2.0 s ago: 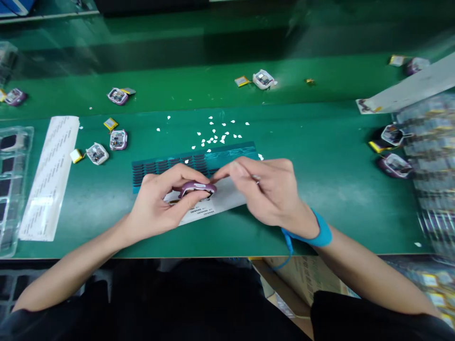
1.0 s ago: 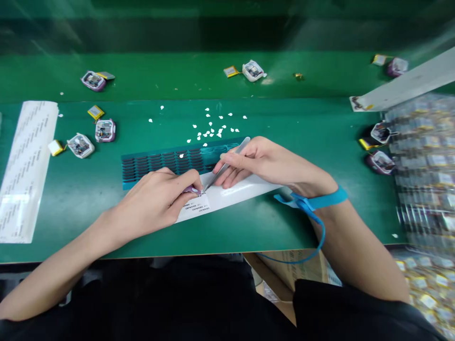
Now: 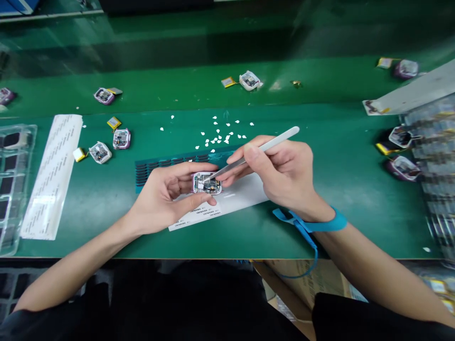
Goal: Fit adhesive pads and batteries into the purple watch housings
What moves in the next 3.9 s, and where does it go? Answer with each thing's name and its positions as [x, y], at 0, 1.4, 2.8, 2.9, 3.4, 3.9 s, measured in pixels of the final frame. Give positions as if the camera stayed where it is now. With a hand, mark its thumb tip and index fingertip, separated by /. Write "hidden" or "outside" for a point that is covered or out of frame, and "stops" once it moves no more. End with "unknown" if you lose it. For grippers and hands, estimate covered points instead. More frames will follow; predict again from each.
metal tweezers: [256, 152] [253, 152] [252, 155] [254, 160] [263, 160] [254, 187]
purple watch housing with battery: [207, 183] [207, 185] [218, 187] [220, 188] [217, 192] [194, 161]
left hand: [214, 197]/[217, 172] [215, 200]/[219, 175] [210, 187]/[219, 182] [210, 186]/[219, 182] [211, 189]/[222, 188] [193, 161]/[197, 161]
right hand: [240, 147]/[228, 167] [238, 145]/[231, 163] [238, 162]/[230, 172] [237, 166]/[227, 171] [241, 159]/[227, 160] [239, 182]/[217, 177]

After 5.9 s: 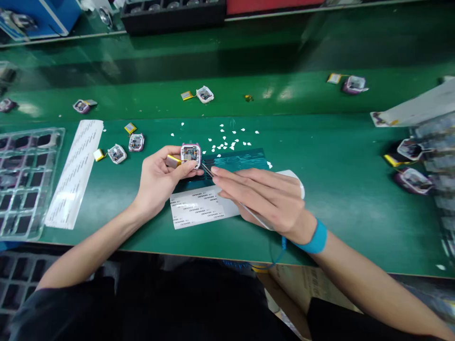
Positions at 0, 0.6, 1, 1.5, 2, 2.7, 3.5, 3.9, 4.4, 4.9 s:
metal tweezers: [240, 201] [227, 200] hidden hidden hidden hidden hidden hidden hidden hidden
purple watch housing with battery: [191, 155] [120, 110] stops
white watch housing with battery: [205, 94] [199, 96] [194, 126] [205, 173] [205, 180] [205, 182] [205, 181] [205, 181] [204, 179] [206, 186]
left hand: [204, 163]/[193, 155] [191, 95]/[187, 89] [207, 129]/[201, 122] [214, 176]/[221, 166] [206, 184]/[218, 170] [217, 182]/[220, 176] [215, 182]/[218, 176] [215, 182]/[218, 174] [212, 180]/[215, 171] [214, 190]/[210, 184]
right hand: [225, 191]/[211, 184] [221, 196]/[210, 188] [256, 195]/[230, 187] [222, 181]/[220, 173] [232, 182]/[215, 178] [235, 175]/[215, 174] [232, 178]/[216, 176] [239, 174]/[221, 170] [237, 176]/[221, 172] [232, 186]/[215, 174]

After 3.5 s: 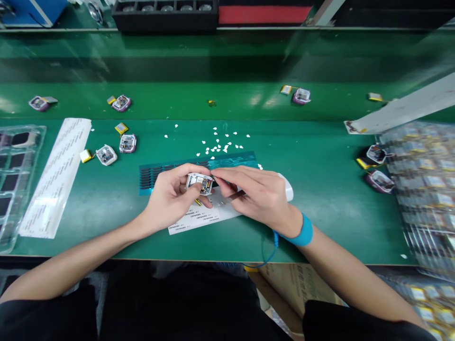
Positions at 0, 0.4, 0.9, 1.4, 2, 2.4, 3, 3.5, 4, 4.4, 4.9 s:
metal tweezers: hidden hidden hidden hidden [240, 168] [246, 203] [257, 152] [233, 177] [235, 175] [245, 165] [247, 165]
white watch housing with battery: [200, 184] [200, 183] [199, 181] [201, 188] [204, 191] [211, 214] [200, 197] [204, 196] [203, 196] [215, 193] [215, 194]
left hand: [209, 184]/[212, 178] [208, 184]/[212, 176] [206, 182]/[208, 174] [208, 193]/[204, 186] [212, 194]/[208, 186] [223, 213]/[218, 213] [203, 196]/[210, 196] [204, 194]/[209, 194] [203, 194]/[210, 196] [219, 207]/[217, 188] [222, 205]/[216, 188]
right hand: [225, 180]/[210, 178] [232, 176]/[214, 172] [230, 178]/[215, 174] [226, 188]/[208, 177] [208, 183]/[213, 188] [225, 189]/[217, 191] [241, 140]/[237, 153] [217, 173]/[224, 193] [223, 167]/[225, 186] [237, 154]/[228, 173] [242, 151]/[234, 173]

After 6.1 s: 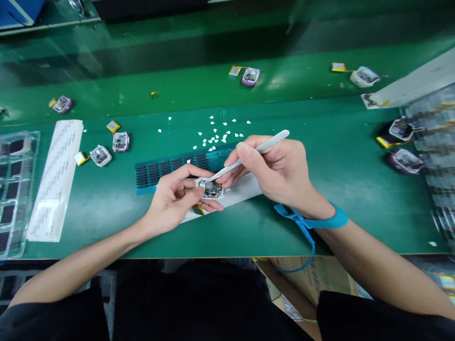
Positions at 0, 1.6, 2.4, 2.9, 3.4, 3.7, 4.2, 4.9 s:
metal tweezers: [248, 156] [262, 163] [234, 207] [224, 223] [237, 218] [240, 208] [230, 204] [226, 187]
white watch housing with battery: [210, 189] [218, 191] [176, 154] [184, 166] [188, 161] [185, 157] [144, 82] [120, 91]
purple watch housing with battery: [251, 77] [251, 77] [251, 77] [251, 77] [251, 77] [251, 77] [251, 77] [217, 86]
left hand: [217, 185]/[211, 179] [210, 190]/[221, 185] [188, 154]/[176, 160] [193, 165]/[177, 172] [194, 162]/[189, 153] [192, 162]/[185, 148] [152, 90]/[146, 78] [198, 94]/[189, 97]
right hand: [234, 149]/[226, 172] [233, 167]/[230, 163] [214, 195]/[200, 191] [209, 202]/[198, 194] [212, 199]/[201, 189] [215, 193]/[204, 183] [211, 197]/[207, 184] [219, 183]/[212, 173]

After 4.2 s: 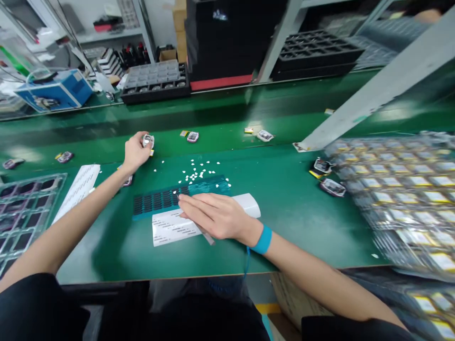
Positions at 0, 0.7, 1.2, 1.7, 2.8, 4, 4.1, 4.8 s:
metal tweezers: [196, 220] [195, 209] [194, 201] [192, 209] hidden [188, 232] [194, 238] [209, 192]
white watch housing with battery: [148, 141] [125, 156] stops
purple watch housing with battery: [193, 136] [181, 151] [166, 195] [171, 201] [170, 213] [177, 210] [173, 209] [174, 227]
left hand: [153, 144]/[150, 137] [181, 149]/[176, 150] [177, 192]/[172, 188] [178, 201]/[174, 196] [185, 207]/[185, 205] [184, 209]/[181, 207] [183, 207]/[179, 208] [173, 229]/[183, 225]
right hand: [183, 215]/[181, 205] [188, 205]/[185, 199] [189, 197]/[183, 190] [192, 200]/[179, 197] [200, 199]/[183, 194] [197, 213]/[183, 202] [192, 213]/[180, 202] [197, 184]/[197, 207]

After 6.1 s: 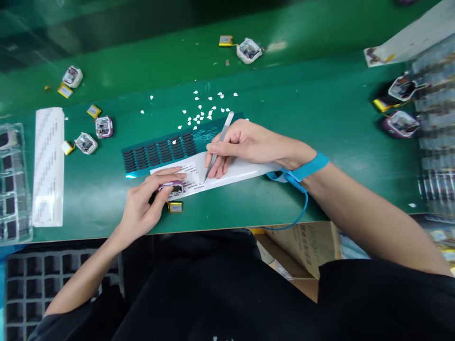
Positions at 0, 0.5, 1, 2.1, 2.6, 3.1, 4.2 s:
metal tweezers: [219, 146] [230, 120] [229, 126] [228, 128] [313, 81] [224, 119] [230, 157]
purple watch housing with battery: [171, 189] [173, 182] [203, 177] [205, 179] [200, 183] [180, 150] [146, 123]
left hand: [172, 185]/[183, 181] [178, 182]/[183, 172] [210, 188]/[215, 165] [210, 185]/[221, 179] [197, 177]/[210, 170] [177, 145]/[185, 143] [144, 123]/[151, 129]
right hand: [202, 154]/[209, 174] [212, 115]/[207, 150] [207, 128]/[210, 163] [206, 133]/[210, 163] [263, 88]/[228, 125] [206, 123]/[203, 137] [215, 143]/[188, 135]

